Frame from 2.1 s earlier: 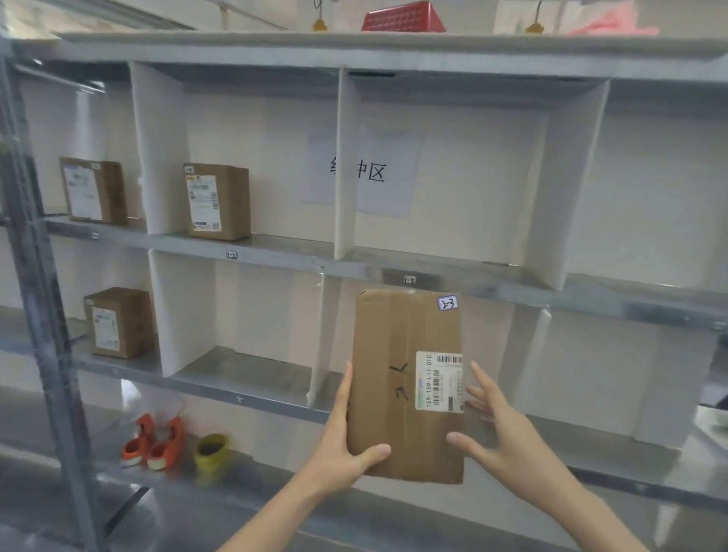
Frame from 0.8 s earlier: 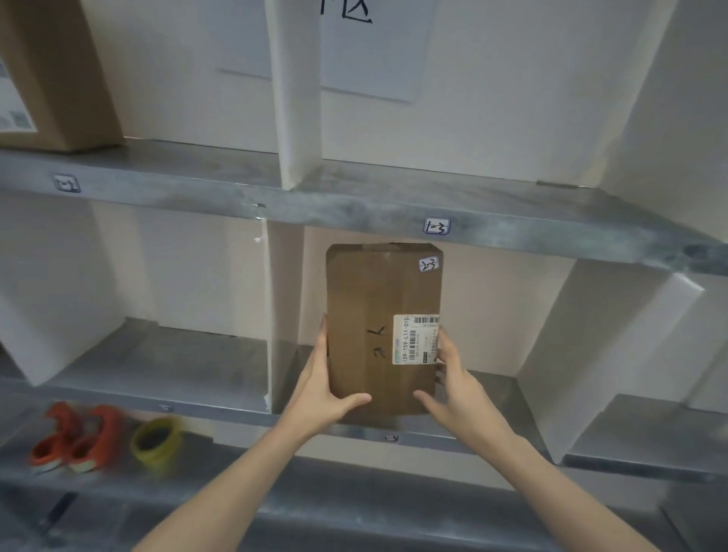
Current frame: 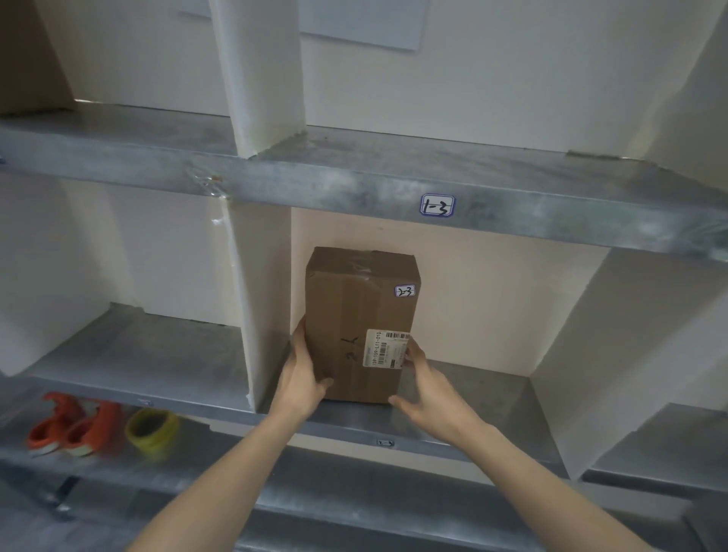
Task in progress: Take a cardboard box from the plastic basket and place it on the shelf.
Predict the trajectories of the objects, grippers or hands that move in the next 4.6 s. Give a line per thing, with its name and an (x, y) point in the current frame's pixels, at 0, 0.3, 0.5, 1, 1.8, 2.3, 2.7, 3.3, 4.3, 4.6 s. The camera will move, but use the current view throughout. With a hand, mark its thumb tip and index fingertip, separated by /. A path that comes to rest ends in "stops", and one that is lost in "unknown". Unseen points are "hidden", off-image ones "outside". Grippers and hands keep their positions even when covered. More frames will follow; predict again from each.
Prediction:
tall brown cardboard box marked 2-3: (359, 328) (358, 324) (358, 327) (373, 318) (373, 318) hidden hidden hidden hidden hidden
left hand: (333, 379)/(302, 318) (330, 377)/(298, 315) (334, 384)/(291, 314) (305, 394)/(281, 349) unknown
right hand: (386, 395)/(404, 329) (383, 394)/(403, 330) (388, 387)/(411, 325) (397, 386)/(432, 326) unknown

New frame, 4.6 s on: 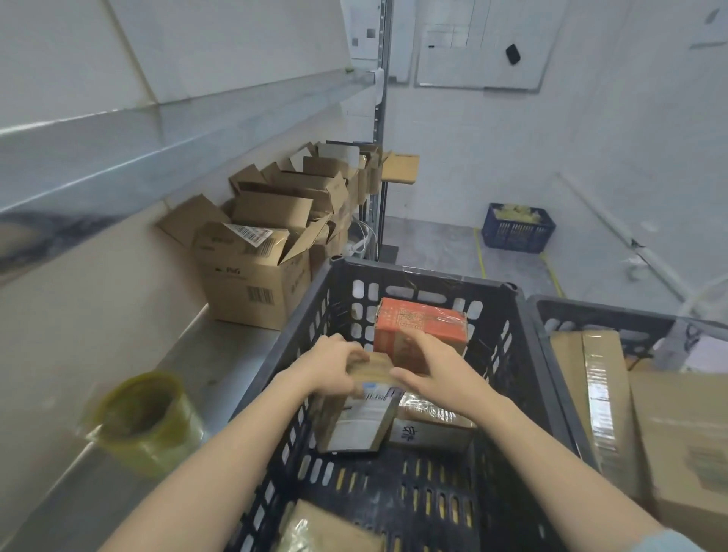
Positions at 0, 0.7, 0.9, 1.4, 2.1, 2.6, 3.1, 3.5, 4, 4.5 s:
small cardboard box with white label marked 1-3: (359, 406) (401, 369) (406, 354) (407, 353) (399, 351) (401, 341) (398, 335) (391, 318) (392, 328) (430, 406)
left hand: (366, 391)/(370, 352) (390, 332)/(367, 289) (401, 366)/(365, 284) (413, 391)/(384, 299) (397, 384)/(368, 292) (400, 375)/(366, 287) (394, 365)/(367, 287) (390, 347)/(357, 265) (390, 351)/(357, 244) (401, 376)/(343, 202)
right hand: (389, 368)/(398, 321) (404, 340)/(423, 299) (413, 329)/(433, 296) (413, 328)/(439, 293) (405, 340)/(434, 290) (411, 332)/(435, 290) (404, 335)/(434, 287) (416, 335)/(443, 279) (426, 338)/(450, 265) (479, 371)/(499, 263)

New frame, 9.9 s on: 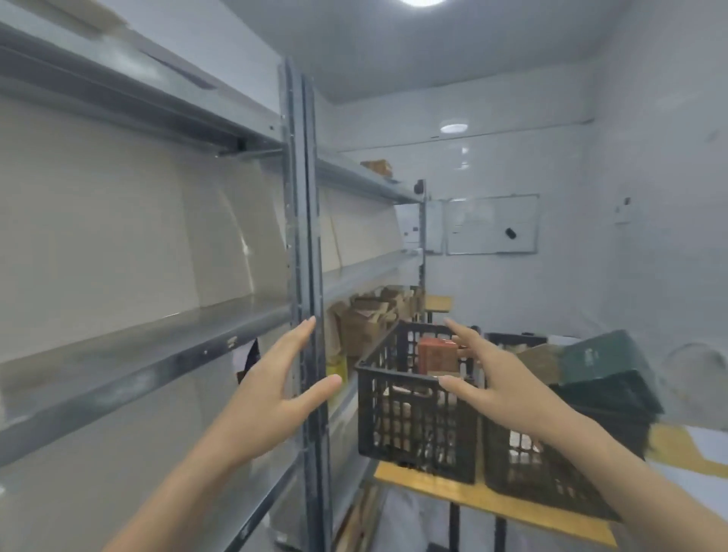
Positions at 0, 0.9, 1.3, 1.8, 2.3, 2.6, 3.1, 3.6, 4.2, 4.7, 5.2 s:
cardboard box with red print marked 1-4: (438, 356) (438, 356) (438, 356) (436, 353) (435, 344) (430, 316) (431, 319) (439, 316) (430, 314) (434, 312) (438, 318)
left hand: (342, 377)/(319, 309) (411, 333)/(410, 313) (418, 330)/(419, 312) (421, 349)/(424, 334) (423, 330)/(422, 319) (415, 298)/(416, 289) (416, 302)/(418, 286) (438, 302)/(428, 293) (416, 292)/(406, 284) (419, 288)/(416, 282) (435, 320)/(421, 297)
right hand: (436, 376)/(442, 313) (456, 332)/(457, 310) (454, 326)/(455, 308) (449, 342)/(446, 331) (452, 334)/(446, 328) (442, 306)/(448, 287) (438, 305)/(452, 289) (434, 307)/(444, 291) (432, 314)/(436, 298) (435, 316)/(450, 298) (437, 322)/(454, 303)

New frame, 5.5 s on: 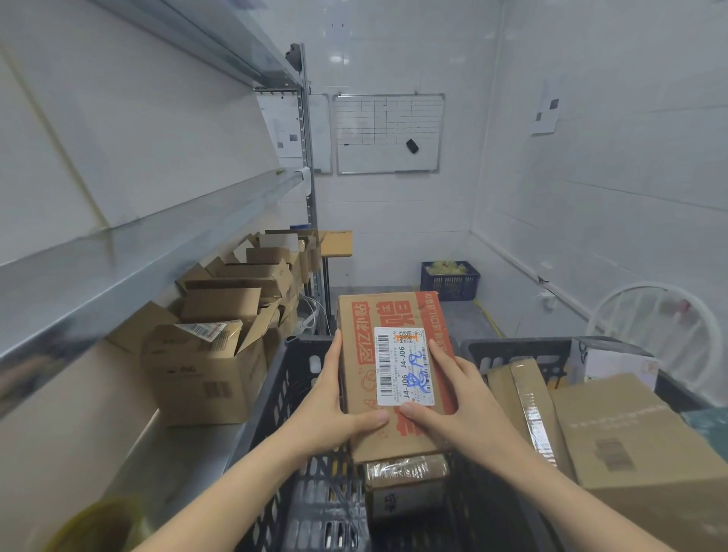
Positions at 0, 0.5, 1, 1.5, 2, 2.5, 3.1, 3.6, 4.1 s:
cardboard box with red print marked 1-4: (396, 374) (394, 376) (389, 395) (379, 423) (399, 391) (399, 376) (400, 370) (387, 354) (375, 340)
left hand: (390, 415)/(342, 327) (382, 412)/(336, 332) (367, 420)/(352, 340) (349, 417)/(352, 366) (371, 397)/(346, 340) (374, 429)/(367, 371) (347, 411)/(361, 368) (380, 371)/(358, 344) (377, 375)/(346, 335)
right hand: (403, 406)/(431, 333) (411, 403)/(436, 333) (413, 436)/(412, 354) (430, 461)/(407, 374) (417, 424)/(423, 366) (422, 392)/(440, 341) (433, 389)/(437, 342) (397, 394)/(420, 356) (390, 399)/(458, 314)

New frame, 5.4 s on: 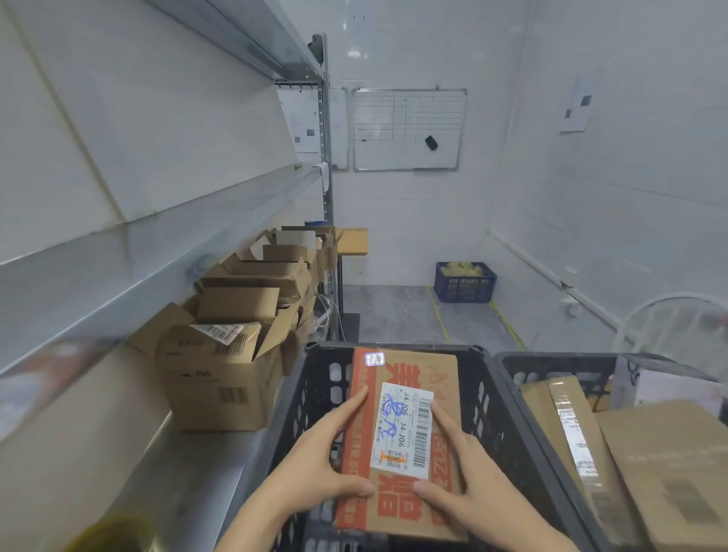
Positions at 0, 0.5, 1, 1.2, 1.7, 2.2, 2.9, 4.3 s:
cardboard box with red print marked 1-4: (403, 439) (400, 436) (402, 439) (407, 422) (385, 391) (394, 343) (381, 489) hidden
left hand: (381, 488)/(367, 387) (386, 509)/(363, 384) (381, 509)/(366, 387) (387, 492)/(365, 372) (378, 467)/(340, 343) (384, 418)/(351, 290) unknown
right hand: (408, 487)/(435, 394) (415, 487)/(434, 394) (414, 493)/(440, 389) (423, 465)/(445, 369) (432, 434)/(437, 344) (438, 394)/(434, 323) outside/(529, 305) unknown

